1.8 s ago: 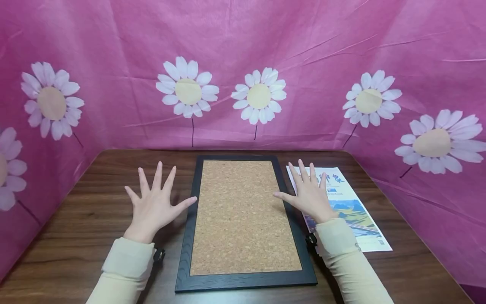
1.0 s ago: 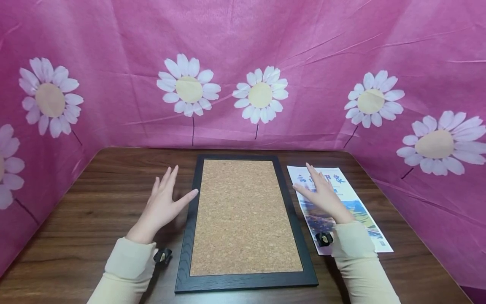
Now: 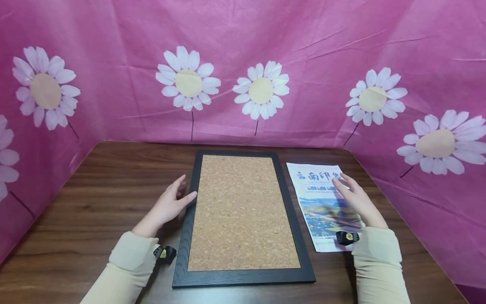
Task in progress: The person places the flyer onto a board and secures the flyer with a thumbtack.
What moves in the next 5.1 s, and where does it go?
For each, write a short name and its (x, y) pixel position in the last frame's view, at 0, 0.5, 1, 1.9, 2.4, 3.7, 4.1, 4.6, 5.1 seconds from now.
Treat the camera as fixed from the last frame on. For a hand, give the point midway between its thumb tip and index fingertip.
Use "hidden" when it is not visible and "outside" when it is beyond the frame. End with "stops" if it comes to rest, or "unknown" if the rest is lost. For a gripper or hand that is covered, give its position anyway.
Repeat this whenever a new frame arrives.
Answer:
colorful landscape flyer: (333, 203) (333, 203) (331, 203) (326, 204) (329, 202) (340, 182) (328, 182) (310, 183) (294, 188)
left hand: (192, 185) (193, 193) stops
right hand: (345, 178) (364, 186) (369, 194) (367, 205) (372, 203) (380, 184) (368, 181) (351, 176) (334, 180)

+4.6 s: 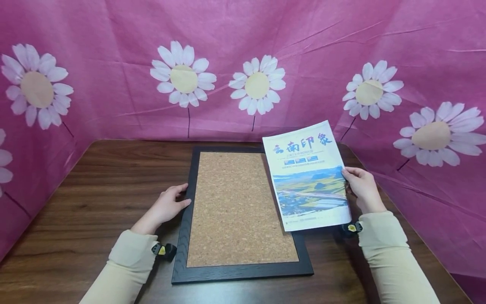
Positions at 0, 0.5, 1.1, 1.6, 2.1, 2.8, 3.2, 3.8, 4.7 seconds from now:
colorful landscape flyer: (308, 177) (291, 183) (279, 191) (268, 194) (258, 196) (244, 196) stops
right hand: (348, 171) (331, 175) (316, 184) (304, 191) (294, 196) (281, 198) (279, 200) (285, 194) (290, 194)

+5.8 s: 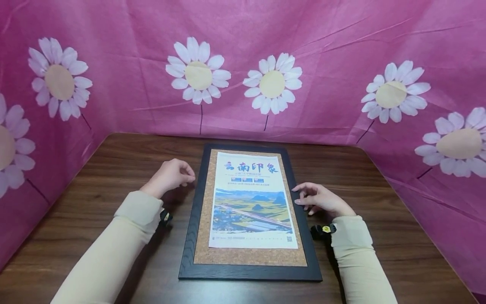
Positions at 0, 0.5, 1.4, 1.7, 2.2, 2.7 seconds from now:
small thumbtack: (194, 179) (230, 158) (249, 160) stops
left hand: (197, 180) (234, 159) (255, 158) stops

